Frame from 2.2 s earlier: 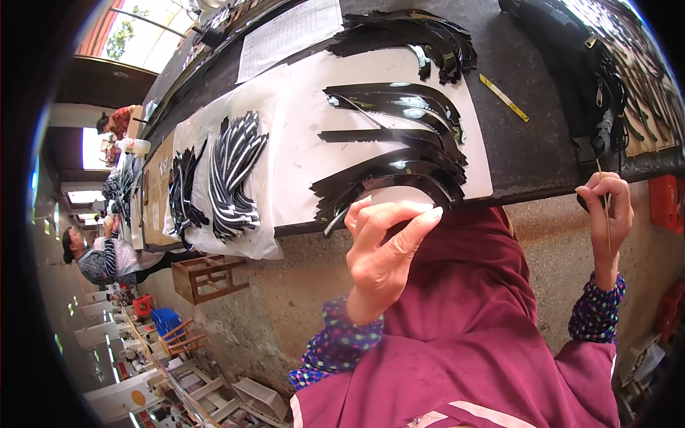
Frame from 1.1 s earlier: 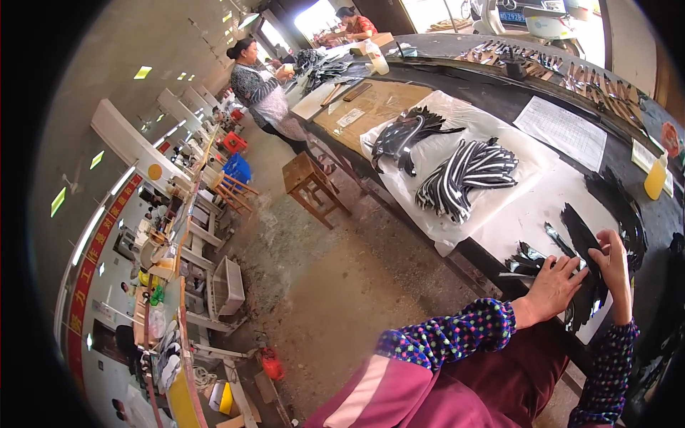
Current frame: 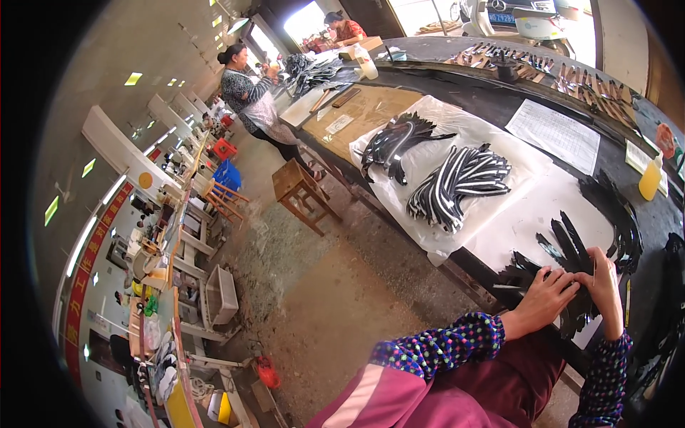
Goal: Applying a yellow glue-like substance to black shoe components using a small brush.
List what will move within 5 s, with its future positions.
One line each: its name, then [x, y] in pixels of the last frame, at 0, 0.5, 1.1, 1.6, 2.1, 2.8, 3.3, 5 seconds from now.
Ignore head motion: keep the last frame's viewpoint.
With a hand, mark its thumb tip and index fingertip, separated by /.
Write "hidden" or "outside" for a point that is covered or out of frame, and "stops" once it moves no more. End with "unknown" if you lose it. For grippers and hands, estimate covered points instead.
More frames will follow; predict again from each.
thin golden brush stick: hidden [590, 273] hidden hidden [632, 219] [577, 309] [592, 302] [588, 273]
bunch of glossy black curved strips: [576, 257] [573, 258] [594, 238] [634, 154] [623, 213] stops
small bunch of black curved strips: [524, 275] [524, 275] [536, 263] [530, 276] [537, 301] [545, 287] [560, 271] [555, 254]
left hand: [568, 298]/[576, 281] [567, 301]/[576, 282] [572, 291]/[574, 280] [569, 298]/[570, 291] [562, 304]/[569, 292] [527, 280]/[536, 262] [555, 268]/[556, 264] [552, 266]/[553, 270]
right hand: [577, 276]/[589, 253] [578, 278]/[586, 258] [598, 250]/[600, 234] [647, 188]/[648, 171] [623, 214]/[631, 200] [566, 303]/[579, 283] [572, 290]/[577, 282] [577, 258]/[581, 253]

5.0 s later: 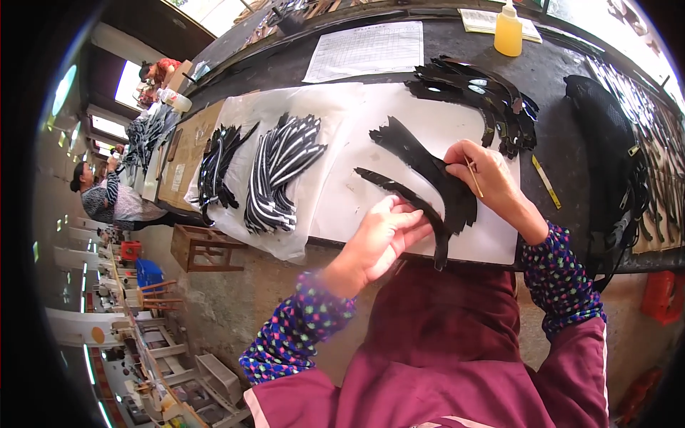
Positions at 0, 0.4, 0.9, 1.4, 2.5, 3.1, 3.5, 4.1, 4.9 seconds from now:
thin golden brush stick: [473, 177] [468, 179] [504, 150] [491, 169] [478, 174] [477, 177] [488, 171] [486, 191] [486, 171]
small bunch of black curved strips: [430, 169] [430, 170] [422, 172] [432, 180] [436, 187] [443, 197] [446, 199] [441, 202] [456, 200]
black curved strip: [420, 202] [425, 210] [428, 231] stops
black curved strip: hidden hidden [462, 130] [452, 166] [449, 162] [455, 178] [460, 173] [451, 181] [465, 160]
left hand: [416, 200]/[423, 199] [417, 211]/[416, 211] [415, 209]/[439, 182] [428, 217]/[438, 192] [412, 192]/[433, 171] [438, 204]/[441, 173] [440, 205]/[442, 177] [453, 212]/[461, 179] [450, 212]/[456, 183]
right hand: [449, 168]/[451, 160] [446, 169]/[448, 161] [486, 135]/[484, 129] [469, 162]/[469, 154] [467, 161]/[464, 151] [462, 164]/[459, 155] [475, 153]/[472, 144] [473, 173]/[471, 166] [481, 161]/[477, 150]

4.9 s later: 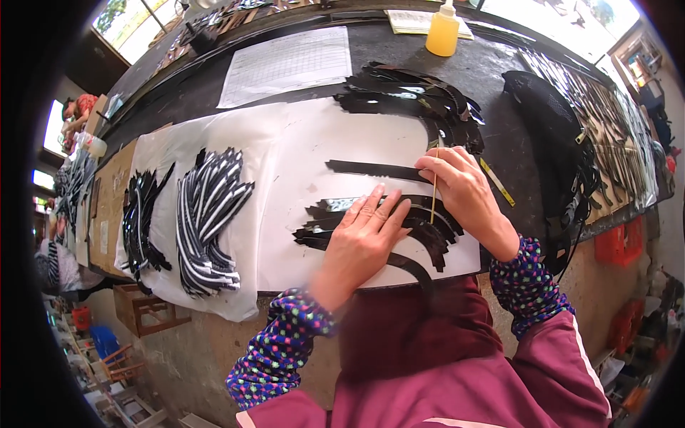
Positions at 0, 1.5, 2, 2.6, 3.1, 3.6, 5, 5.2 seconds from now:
thin golden brush stick: [435, 184] [371, 192] [369, 193] [368, 195] [395, 196] [399, 194] [370, 169] [373, 170]
narrow yellow template strip: [497, 182] [353, 187] [352, 188] [355, 191] [361, 192] [362, 188] [355, 183] [355, 183]
small bunch of black curved strips: [407, 219] [373, 229] stops
black curved strip: [407, 173] [372, 179] stops
left hand: [401, 231]/[404, 201] [348, 220]/[336, 194] [350, 221]/[335, 199] [347, 219]/[335, 200] [342, 220]/[343, 196] [340, 219]/[348, 191] stops
right hand: [428, 174]/[422, 163] [373, 187]/[355, 172] [374, 190]/[354, 173] [375, 192]/[355, 175] [396, 192]/[383, 175] [398, 187]/[384, 169] [351, 176]/[349, 172] [353, 176]/[351, 174]

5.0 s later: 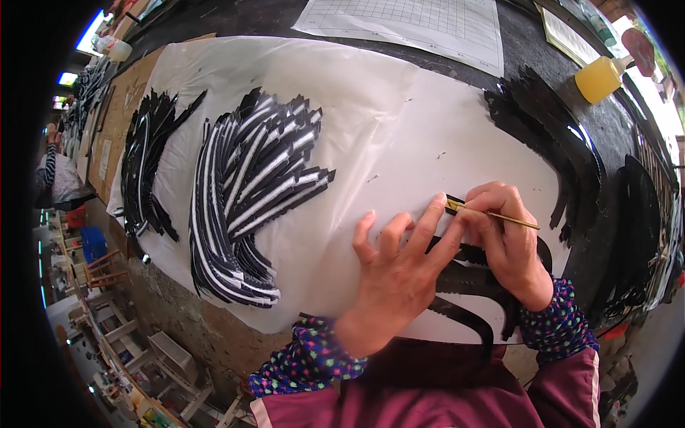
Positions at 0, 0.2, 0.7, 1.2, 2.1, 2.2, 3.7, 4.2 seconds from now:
thin golden brush stick: [499, 216] [501, 218] [502, 222] [501, 214] [502, 225] [503, 243] [493, 260] [493, 259]
narrow yellow template strip: [458, 207] [458, 206] [470, 212] [448, 202] [452, 215] [451, 242] stops
black curved strip: [471, 208] [471, 208] [471, 208] [489, 204] [517, 225] stops
left hand: [428, 248]/[455, 220] [425, 249]/[454, 219] [437, 241]/[458, 212] [415, 237]/[425, 213] [399, 269]/[428, 240] [412, 275]/[431, 244] [445, 288]/[439, 252] [445, 290]/[439, 252]
right hand: [470, 209]/[472, 207] [471, 209]/[472, 208] [488, 219]/[487, 202] [488, 210]/[488, 198] [491, 226]/[487, 211] [493, 240]/[489, 227] [485, 258]/[477, 243] [484, 260]/[475, 246]

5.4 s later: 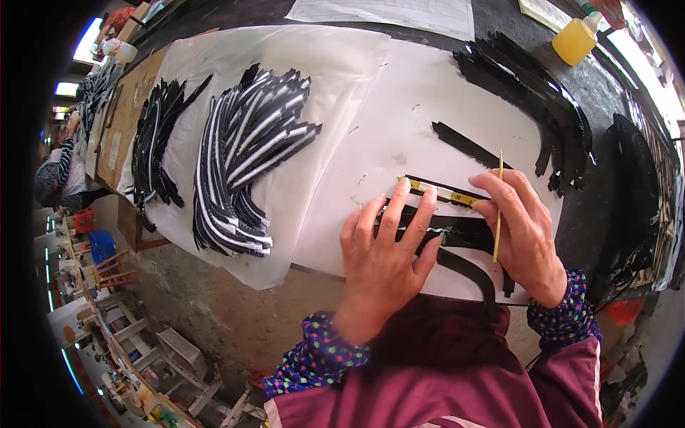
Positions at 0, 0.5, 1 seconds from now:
thin golden brush stick: [499, 205] [469, 186] [468, 188]
narrow yellow template strip: [439, 193] [424, 185] [424, 185]
right hand: [477, 203]/[477, 181] [435, 182]/[430, 181] [433, 183]/[429, 185]

